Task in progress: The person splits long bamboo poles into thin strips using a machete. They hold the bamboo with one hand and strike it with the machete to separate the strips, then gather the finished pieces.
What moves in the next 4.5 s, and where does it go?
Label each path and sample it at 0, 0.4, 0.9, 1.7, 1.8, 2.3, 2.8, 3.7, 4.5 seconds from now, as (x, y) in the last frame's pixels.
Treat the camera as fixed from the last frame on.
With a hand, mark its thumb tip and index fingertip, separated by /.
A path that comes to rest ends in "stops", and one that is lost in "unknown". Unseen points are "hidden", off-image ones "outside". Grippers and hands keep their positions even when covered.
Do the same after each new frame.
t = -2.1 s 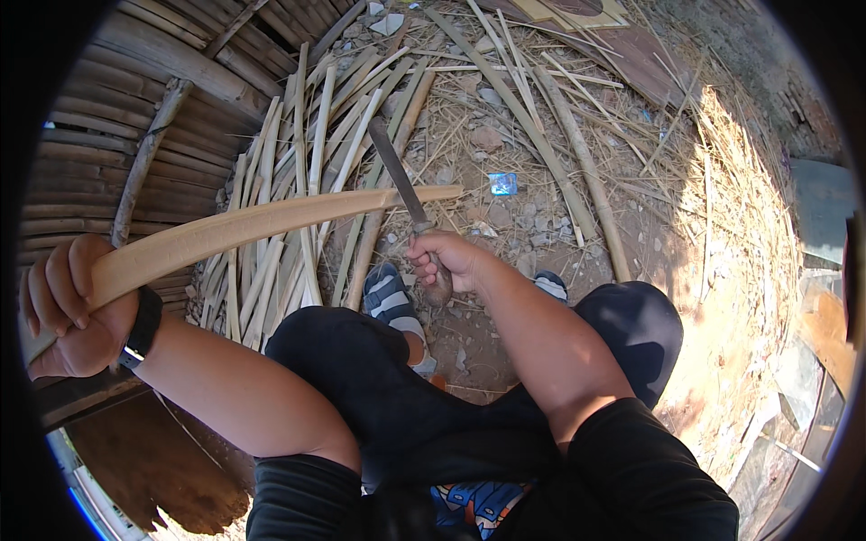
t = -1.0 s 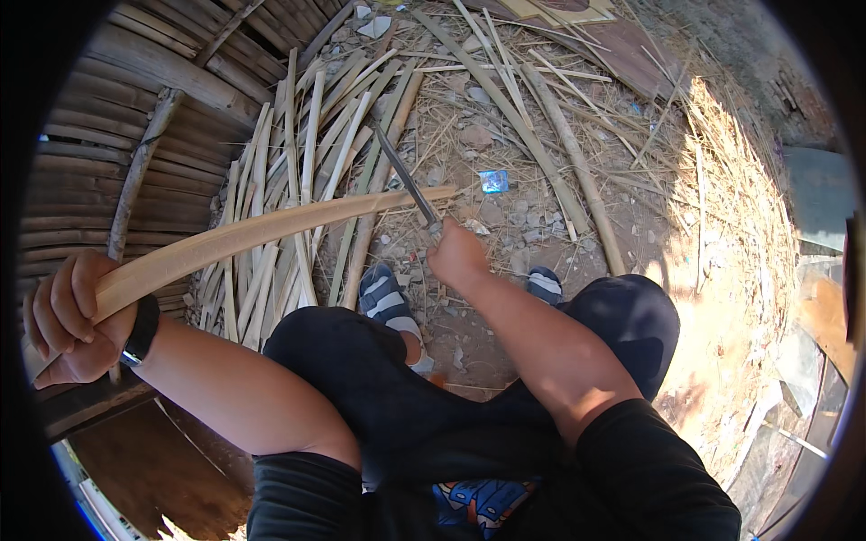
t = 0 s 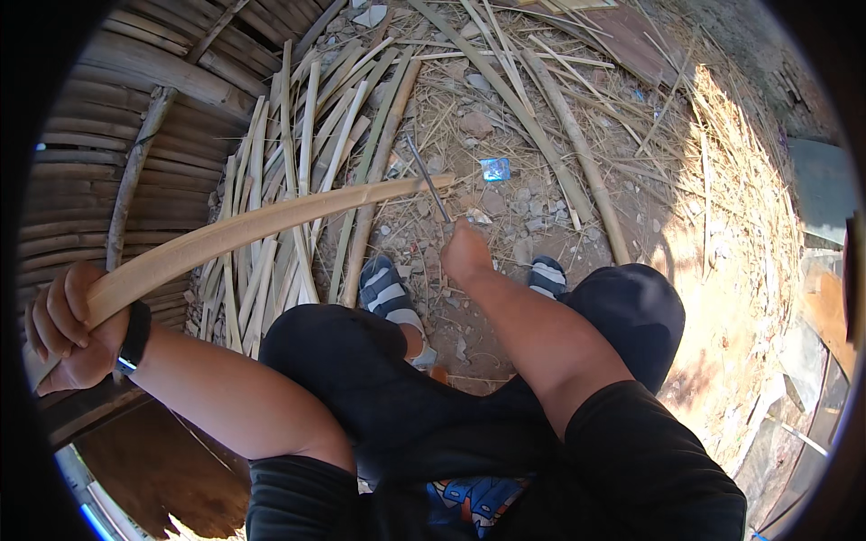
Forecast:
long pale bamboo strip: (275, 216) (275, 214) (268, 208) (274, 204) (269, 206) (267, 213) (267, 208) (279, 213) (244, 244)
machete with wooden handle: (436, 197) (298, 184) (402, 183) (370, 194) (369, 197) (370, 199) (377, 188) (429, 193) (356, 124)
right hand: (441, 242)/(453, 229) (355, 242)/(362, 211) (406, 238)/(423, 220) (396, 256)/(400, 234) (396, 259)/(400, 243) (395, 256)/(397, 237) (401, 244)/(409, 229) (429, 242)/(442, 233) (373, 209)/(372, 181)

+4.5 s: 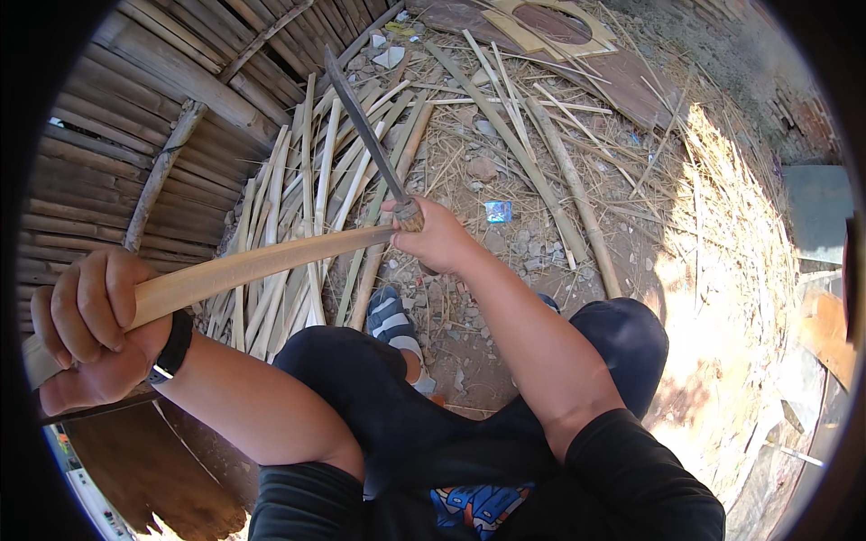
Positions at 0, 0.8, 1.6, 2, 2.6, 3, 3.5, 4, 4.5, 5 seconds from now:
long pale bamboo strip: (284, 254) (517, 61) (525, 75) (462, 99) (289, 254) (297, 246) (297, 254) (297, 248) (299, 234) (294, 247)
machete with wooden handle: (380, 162) (600, 36) (687, 153) (643, 142) (588, 125) (435, 134) (368, 225) (345, 235) (383, 218) (366, 226)
left hand: (60, 413)/(73, 358) (123, 172)/(223, 82) (344, 169)/(355, 150) (263, 88)/(322, 61) unknown
right hand: (391, 240)/(391, 215) (513, 86)/(535, 87) (681, 120)/(667, 112) (629, 112)/(613, 111) (559, 124)/(552, 127) (433, 203)/(455, 188) (407, 297)/(414, 271) (397, 298)/(394, 276) (399, 297)/(404, 273) (392, 296)/(401, 265)

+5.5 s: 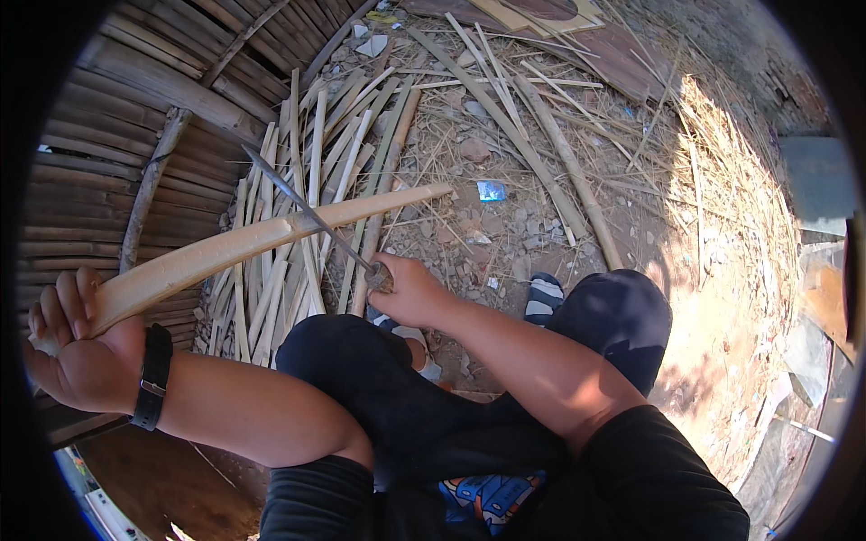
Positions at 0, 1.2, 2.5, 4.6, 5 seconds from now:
long pale bamboo strip: (275, 231) (271, 237) (267, 236) (277, 255) (275, 251)
machete with wooden handle: (325, 227) (323, 243) (375, 231) (422, 220) (412, 207)
right hand: (378, 289)/(382, 252) (376, 307)/(375, 280) (374, 297)/(382, 280) (403, 273)/(407, 268) (402, 265)/(401, 263)

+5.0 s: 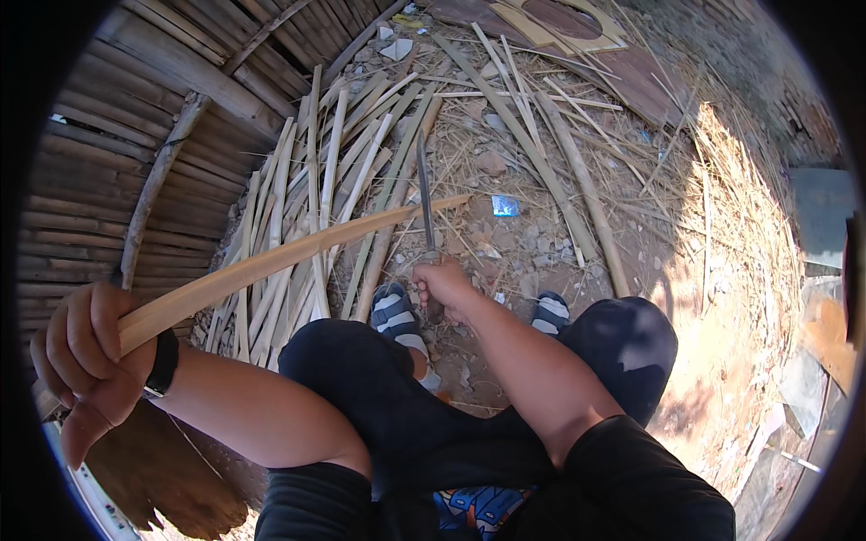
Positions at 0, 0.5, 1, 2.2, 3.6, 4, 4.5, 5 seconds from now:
long pale bamboo strip: (291, 252) (301, 244) (298, 240) (291, 228) (285, 227) (280, 226) (284, 221) (286, 222)
machete with wooden handle: (428, 216) (414, 213) (410, 217) (387, 235) (430, 229) (447, 237) (452, 234) (427, 225)
left hand: (83, 464)/(76, 395) (73, 441)/(69, 386) unknown
right hand: (413, 274)/(412, 271) (409, 276)/(415, 273) (407, 282)/(413, 270) (398, 296)/(410, 279) (423, 276)/(427, 273) (434, 280)/(436, 283) (441, 279)/(443, 280) (426, 277)/(430, 270)

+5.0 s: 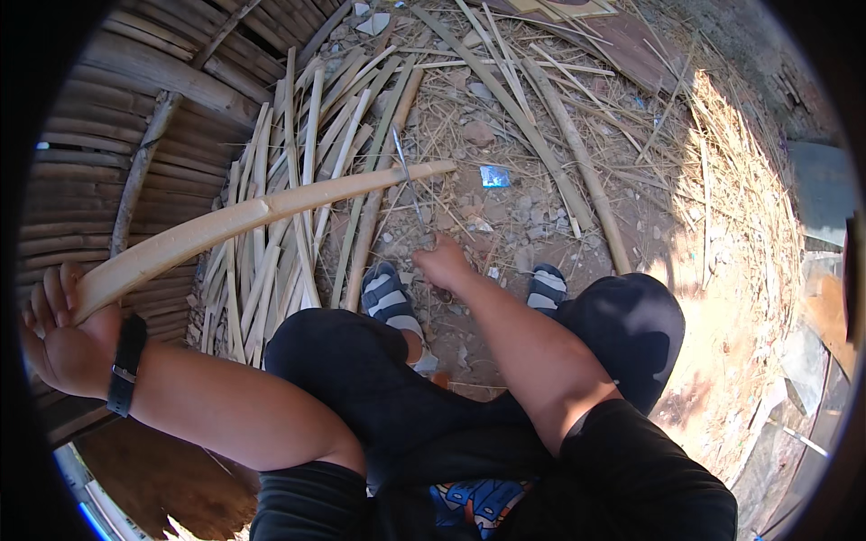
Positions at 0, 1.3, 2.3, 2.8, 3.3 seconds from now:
machete with wooden handle: (414, 200) (446, 204) (427, 200) (437, 212) (423, 205)

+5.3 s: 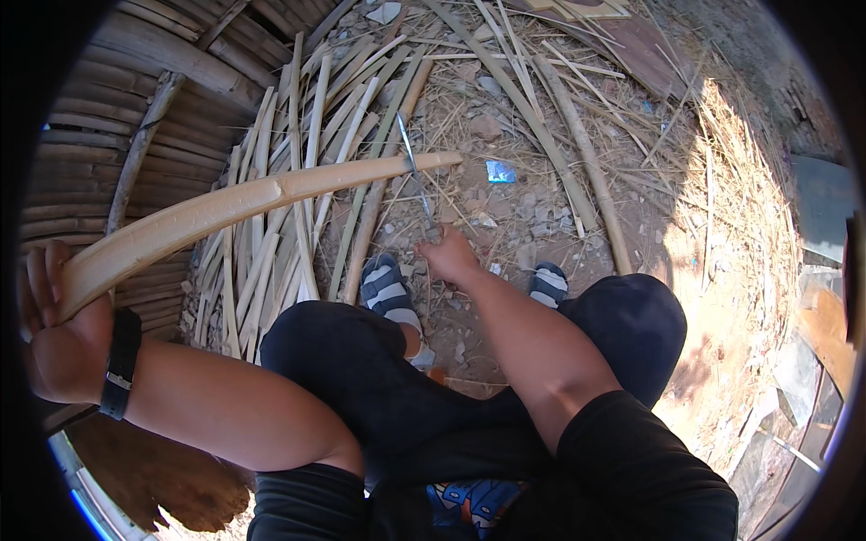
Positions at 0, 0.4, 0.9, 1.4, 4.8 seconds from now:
long pale bamboo strip: hidden (264, 194) (268, 194) (265, 196) (263, 247)
machete with wooden handle: (421, 191) (431, 198) (446, 200) (422, 188) (411, 209)
right hand: (428, 241)/(432, 239) (429, 248)/(433, 250) (433, 247)/(437, 246) (421, 239)/(426, 234) (423, 273)/(421, 267)

